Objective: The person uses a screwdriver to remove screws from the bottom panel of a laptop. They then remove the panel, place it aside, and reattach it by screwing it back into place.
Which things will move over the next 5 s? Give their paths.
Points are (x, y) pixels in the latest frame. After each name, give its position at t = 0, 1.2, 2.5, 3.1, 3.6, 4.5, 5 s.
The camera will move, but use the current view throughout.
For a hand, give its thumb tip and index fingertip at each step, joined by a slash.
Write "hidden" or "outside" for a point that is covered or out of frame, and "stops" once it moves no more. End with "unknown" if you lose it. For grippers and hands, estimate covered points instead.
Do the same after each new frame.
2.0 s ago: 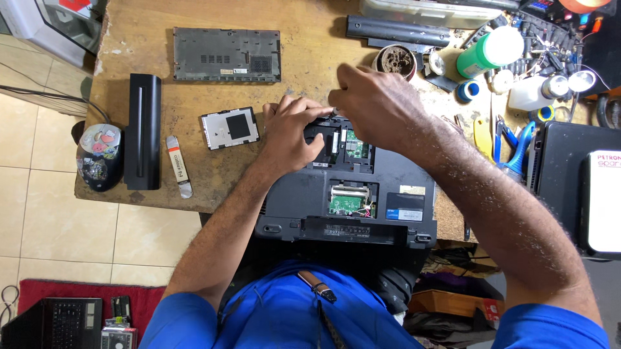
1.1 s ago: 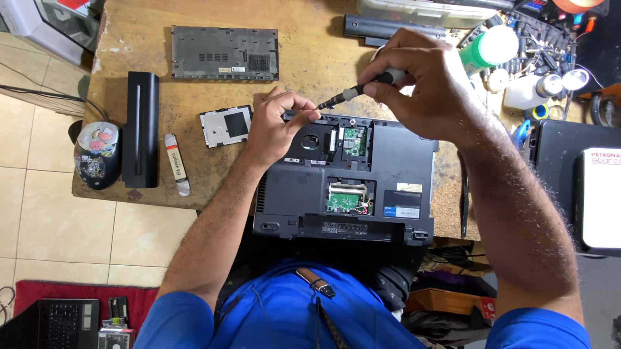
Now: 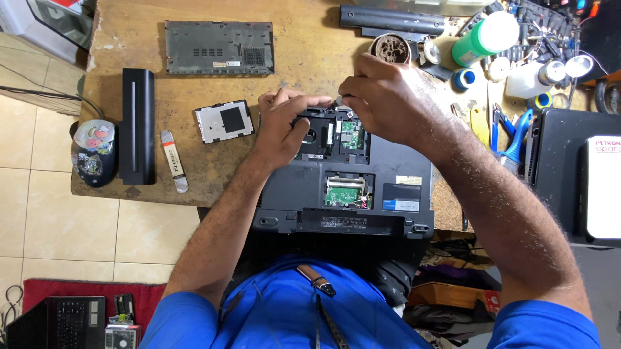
black and silver screwdriver: (340, 101) hidden (334, 93) (365, 97) (407, 156) hidden hidden
left hand: (308, 120)/(329, 103) (336, 112)/(319, 102) (255, 116)/(266, 122) (308, 111)/(312, 114) (351, 161)/(359, 150) (373, 179)/(382, 162) (382, 178)/(375, 170)
right hand: (343, 101)/(342, 98) (313, 93)/(328, 83) (331, 97)/(326, 91) (361, 98)/(361, 89) (402, 153)/(397, 154) (384, 175)/(375, 168) (385, 176)/(385, 169)

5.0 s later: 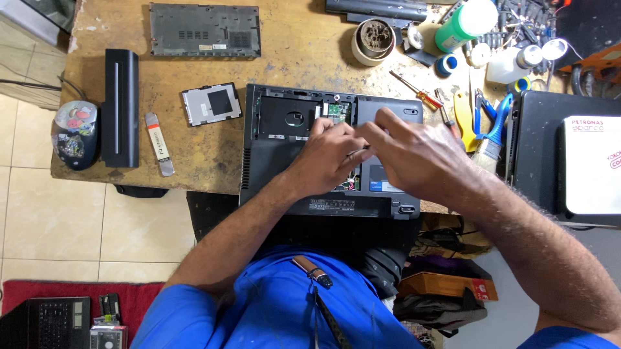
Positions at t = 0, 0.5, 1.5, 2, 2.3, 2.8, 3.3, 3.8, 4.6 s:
black and silver screwdriver: hidden (356, 153) (360, 150) (357, 152) (363, 151) (365, 87) (211, 82) (329, 150) hidden
small laptop memory cover: (212, 104) (212, 104) (212, 104) (212, 104) (212, 104) (212, 104) (214, 105) (292, 119) (335, 170)
left hand: (368, 157)/(361, 151) (207, 117)/(201, 106) (232, 109)/(228, 119) (227, 109)/(223, 118) (224, 108)/(223, 117) (174, 111)/(190, 118) (153, 118)/(173, 121) (223, 124)/(230, 132) (315, 194)/(307, 195)
right hand: (369, 150)/(369, 145) (359, 149)/(367, 135) (363, 148)/(361, 135) (353, 148)/(364, 135) (362, 155)/(344, 127) (330, 98)/(337, 88) (218, 119)/(212, 81) (323, 139)/(311, 139) (357, 191)/(346, 193)

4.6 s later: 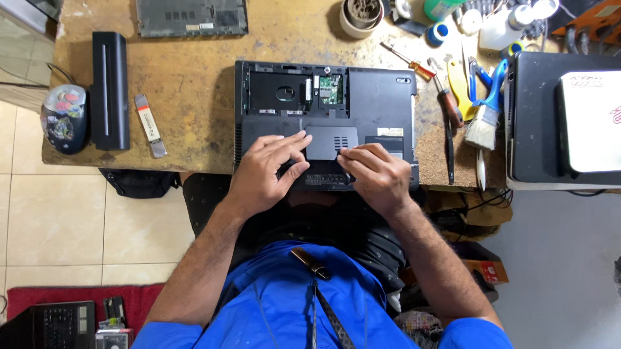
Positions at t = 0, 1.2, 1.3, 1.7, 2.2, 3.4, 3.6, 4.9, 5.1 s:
black and silver screwdriver: hidden (348, 163) (398, 136) (322, 65) (267, 33) (339, 80) (329, 94) (342, 84) (336, 82)
large vented laptop bottom panel: (192, 15) (192, 15) (192, 15) (192, 15) (191, 11) (293, 87) (291, 89) stops
left hand: (310, 163)/(301, 166) (296, 136)/(296, 147) (288, 129)/(285, 137) (210, 94)/(218, 103) (215, 101)/(223, 108) (306, 72)/(298, 81) (311, 104)/(303, 106) (289, 97)/(288, 100) (287, 101)/(287, 108)
right hand: (353, 161)/(342, 164) (341, 151)/(329, 141) (369, 121)/(359, 115) (305, 66)/(297, 60) (243, 39)/(233, 33) (322, 101)/(320, 69) (318, 102)/(317, 69) (356, 61)/(340, 78) (319, 81)/(323, 71)

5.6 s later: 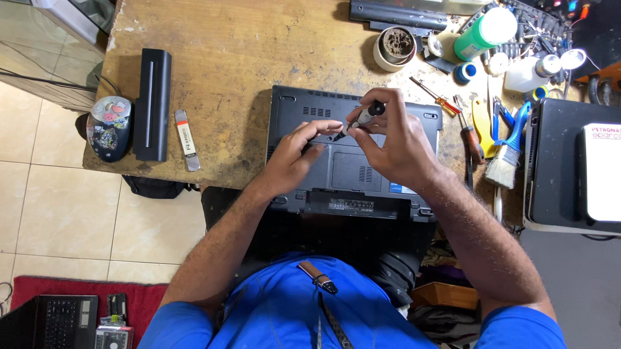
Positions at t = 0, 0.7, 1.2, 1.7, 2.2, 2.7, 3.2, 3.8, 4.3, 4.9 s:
black and silver screwdriver: (360, 119) (348, 123) (339, 124) (337, 131) (335, 139) (337, 136) (333, 135) (399, 87) (397, 81) (397, 81)
long black laptop battery: (152, 104) (152, 104) (152, 104) (152, 104) (152, 104) (152, 104) (152, 104) (152, 104) (155, 99) (263, 113)
left hand: (324, 143)/(340, 123) (319, 140)/(335, 128) (349, 129)/(342, 126) (344, 134)/(341, 128) (326, 141)/(326, 109) (316, 137)/(318, 117) (307, 133)/(314, 123) (312, 136)/(318, 126) (189, 76)/(141, 61) (309, 111)/(333, 67)
right hand: (355, 129)/(366, 101) (343, 133)/(344, 112) (347, 125)/(342, 112) (347, 124)/(337, 109) (341, 126)/(338, 113) (341, 133)/(327, 115) (338, 127)/(339, 125) (402, 91)/(401, 81) (381, 118)/(383, 107) (381, 167)/(377, 126)

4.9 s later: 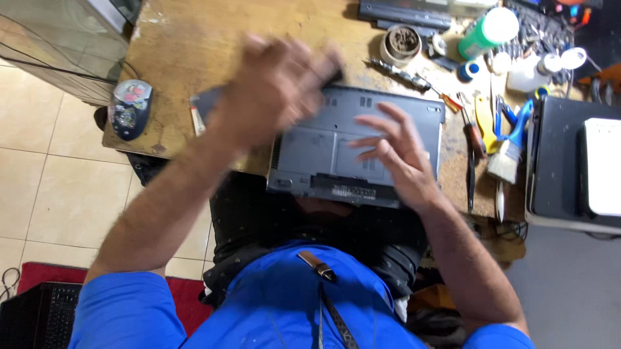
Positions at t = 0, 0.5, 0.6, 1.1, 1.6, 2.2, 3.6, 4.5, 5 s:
dark grey laptop: (355, 145) (355, 145) (355, 145) (355, 145) (355, 145) (355, 145) (356, 145) (350, 120) (252, 59)
long black laptop battery: (269, 89) (362, 218) (359, 217) (357, 213) (358, 194) (363, 186) (350, 190) (350, 190) hidden
left hand: (313, 92)/(336, 46) (330, 263)/(323, 268) (323, 239)/(313, 255) (313, 206)/(315, 209) (315, 199)/(313, 225) (324, 196)/(302, 155) (267, 194)/(252, 182) (246, 167)/(258, 166) (102, 23)/outside
right hand: (379, 143)/(377, 107) (397, 225)/(388, 226) (392, 223)/(384, 225) (388, 218)/(376, 216) (381, 212)/(382, 232) (389, 207)/(431, 180) (433, 210)/(435, 206) (430, 187)/(430, 145) (346, 93)/(343, 78)

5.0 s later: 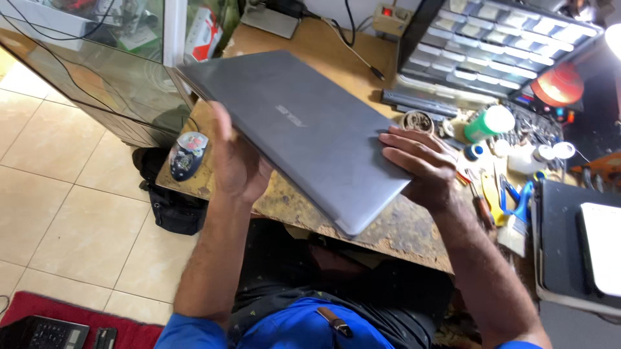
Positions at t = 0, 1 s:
dark grey laptop: (303, 131) (277, 68)
left hand: (209, 101)/(263, 87) (265, 84)/(265, 87)
right hand: (380, 164)/(380, 153) (320, 110)/(328, 85)

